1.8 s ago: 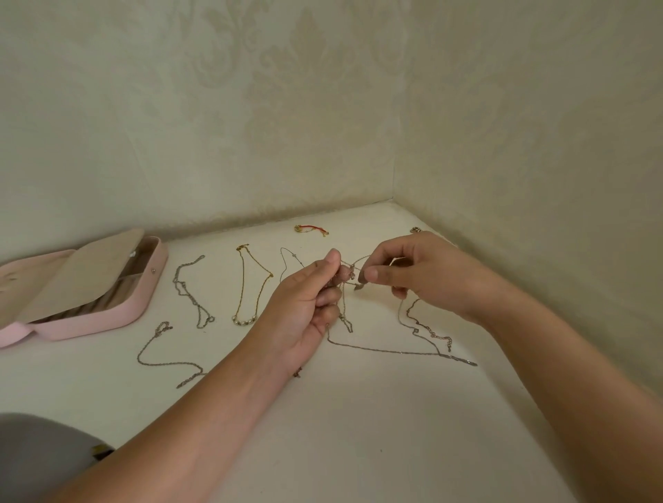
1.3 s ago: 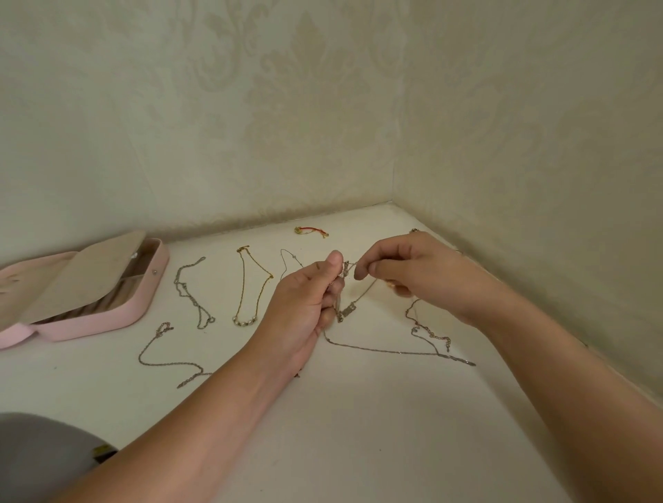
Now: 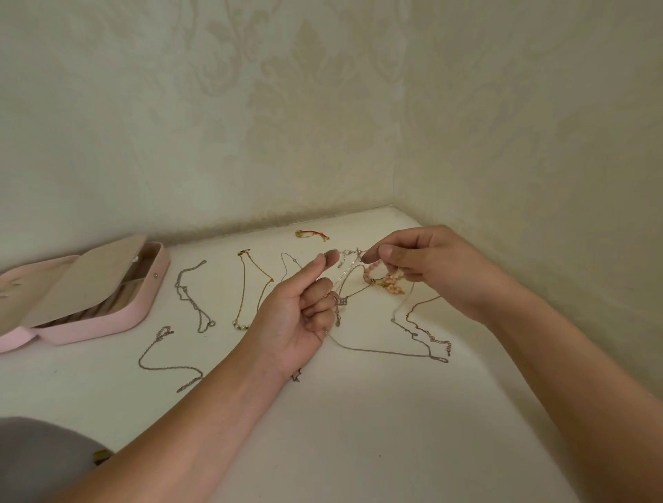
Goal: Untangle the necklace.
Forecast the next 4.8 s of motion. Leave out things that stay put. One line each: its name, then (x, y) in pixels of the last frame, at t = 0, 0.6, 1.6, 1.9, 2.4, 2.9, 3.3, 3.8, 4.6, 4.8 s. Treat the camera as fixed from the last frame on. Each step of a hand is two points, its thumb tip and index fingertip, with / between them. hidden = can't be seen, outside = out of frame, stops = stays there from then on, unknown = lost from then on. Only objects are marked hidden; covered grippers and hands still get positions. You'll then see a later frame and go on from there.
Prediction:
tangled silver necklaces: (350, 294) (367, 263) (363, 308) (398, 331) (406, 430) (405, 448) (362, 366) (379, 369) (416, 311) (385, 322)
pink bead bracelet: (380, 273) (380, 273) (380, 273) (380, 273) (380, 273) (380, 273) (373, 270) (391, 262) (419, 249) (428, 261)
left hand: (325, 259)/(337, 258) (309, 251)/(321, 267) (308, 270)/(324, 234) (303, 230)/(353, 251) outside/(348, 467) outside/(383, 410) outside/(369, 396) outside/(346, 432) (427, 382)/(406, 321) (405, 425)/(375, 338)
right hand: (377, 251)/(362, 262) (413, 215)/(410, 225) (442, 224)/(432, 231) (492, 245)/(508, 273) (484, 484)/(472, 435) (430, 377)/(403, 370) (399, 283)/(380, 265) (408, 247)/(399, 238) (458, 290)/(442, 278) (457, 289)/(445, 284)

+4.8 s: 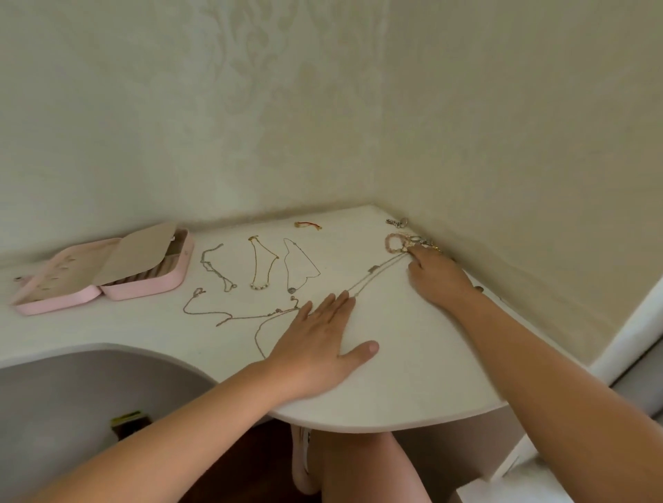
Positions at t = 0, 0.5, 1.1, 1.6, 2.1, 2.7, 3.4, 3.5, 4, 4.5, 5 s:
tangled silver necklaces: (363, 284) (347, 293) (345, 301) (283, 319) (332, 332) (343, 307) (341, 312) (340, 314) (337, 320) (341, 313) (326, 322)
pink bead bracelet: (397, 243) (387, 245) (387, 242) (387, 245) (398, 247) (402, 256) (406, 256) (406, 256) (403, 259) (406, 255) (406, 251)
small gold dangling jewelry piece: (368, 270) (368, 270) (368, 270) (368, 270) (368, 270) (368, 270) (389, 270) (392, 270) (409, 270) (438, 274) (432, 274)
left hand: (372, 339)/(355, 291) (359, 368)/(351, 326) (348, 368)/(302, 371) (387, 269)/(379, 252) (375, 255)/(364, 254) (383, 268)/(380, 272) (396, 281)/(394, 274) (400, 281)/(397, 273) (402, 280)/(399, 280) (394, 268)/(386, 285) (357, 240)/(361, 245)
right hand: (417, 262)/(409, 260) (400, 255)/(376, 253) (392, 244)/(386, 245) (391, 237)/(405, 253) (379, 274)/(393, 246) (407, 271)/(399, 244) (414, 276)/(411, 273) (416, 275)/(415, 278) (400, 258)/(394, 254) (428, 262)/(414, 263) (371, 275)/(372, 266)

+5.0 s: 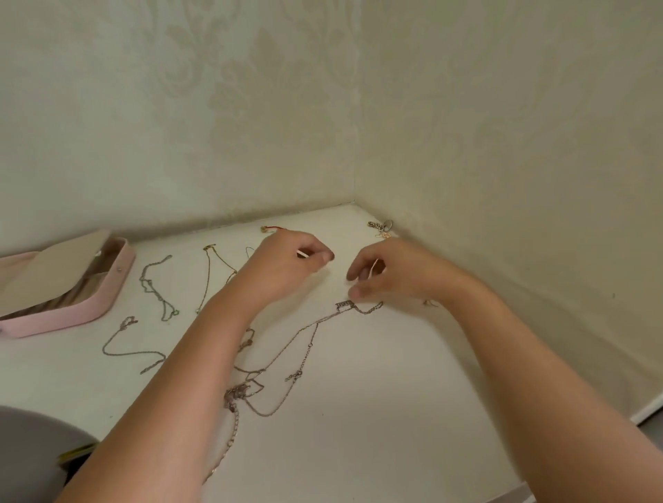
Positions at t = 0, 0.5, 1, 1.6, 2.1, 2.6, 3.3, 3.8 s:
tangled silver necklaces: (290, 358) (329, 353) (322, 350) (339, 337) (348, 335) (330, 338) (329, 332) (319, 294)
left hand: (330, 252)/(335, 258) (293, 372)/(309, 359) (305, 389)/(316, 326) (324, 317)/(340, 310) (351, 325)/(353, 330) (337, 331)/(326, 328) (332, 329)/(325, 325) (312, 271)/(314, 261)
right hand: (347, 296)/(348, 284) (408, 309)/(416, 312) (388, 318)/(362, 302) (376, 364)/(363, 321) (386, 354)/(371, 348) (332, 340)/(330, 326) (339, 303)/(340, 302) (336, 292)/(325, 283)

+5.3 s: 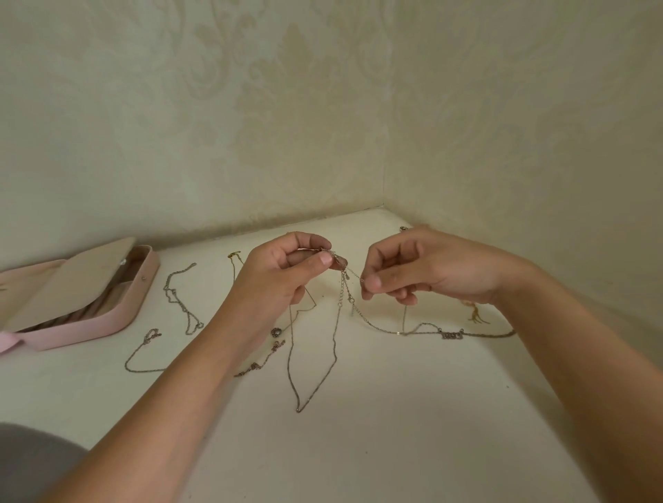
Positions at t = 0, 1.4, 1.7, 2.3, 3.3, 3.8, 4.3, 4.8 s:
left hand: (330, 252)/(331, 248) (344, 255)/(333, 258) (331, 254)/(333, 259) (341, 258)/(341, 267) (347, 269)/(349, 265) (338, 258)/(347, 259) (335, 253)/(344, 254) (331, 257)/(344, 254)
right hand: (368, 290)/(370, 295) (343, 264)/(347, 264) (348, 254)/(340, 259) (339, 264)/(343, 263) (347, 259)/(348, 272) (341, 258)/(347, 270) (345, 260)/(346, 274) (341, 258)/(352, 264)

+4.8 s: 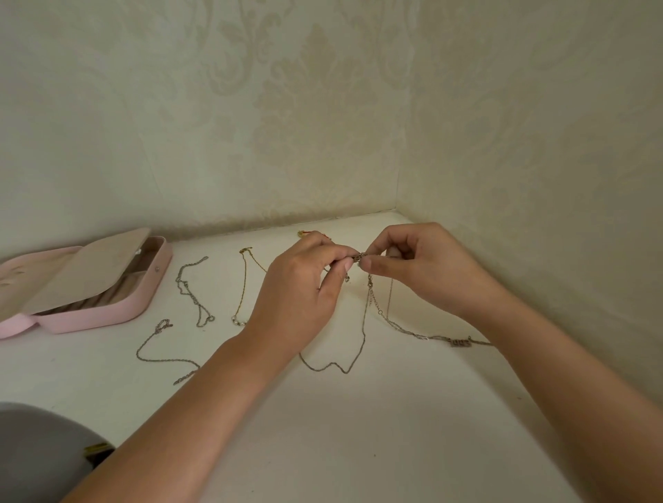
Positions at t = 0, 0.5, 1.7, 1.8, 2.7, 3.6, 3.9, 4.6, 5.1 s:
tangled silver necklaces: (369, 288) (371, 305) (379, 304) (387, 312) (386, 315) (391, 302) (387, 298) stops
left hand: (346, 257)/(358, 255) (347, 258)/(358, 260) (338, 251)/(358, 256) (328, 244)/(348, 253) (390, 297)/(379, 272) (360, 265)/(374, 274) (381, 254)/(387, 254) (378, 272)/(369, 281) (377, 273)/(373, 281)
right hand: (356, 259)/(366, 265) (385, 252)/(382, 260) (359, 269)/(356, 267) (361, 266)/(359, 266) (387, 269)/(385, 272) (385, 263)/(389, 263) (383, 257)/(381, 255) (375, 263)/(381, 260) (380, 248)/(383, 247)

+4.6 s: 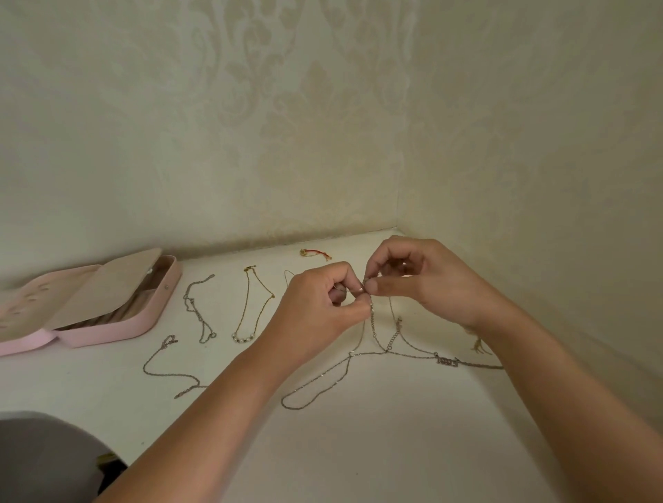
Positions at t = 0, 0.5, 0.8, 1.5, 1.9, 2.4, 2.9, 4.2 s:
tangled silver necklaces: (374, 324) (372, 320) (373, 320) (368, 310) (373, 312) (369, 308) (381, 319) (354, 317)
left hand: (368, 294)/(357, 303) (367, 295)/(362, 303) (353, 289)/(353, 298) (349, 275)/(343, 278) (343, 261)/(336, 270) (330, 252)/(332, 251) (332, 270)/(354, 258) (360, 277)/(360, 287)
right hand: (364, 286)/(369, 283) (369, 271)/(371, 271) (368, 276)/(358, 268) (365, 267)/(361, 268) (371, 257)/(368, 262) (375, 254)/(375, 260) (371, 268)/(369, 266) (361, 274)/(358, 274)

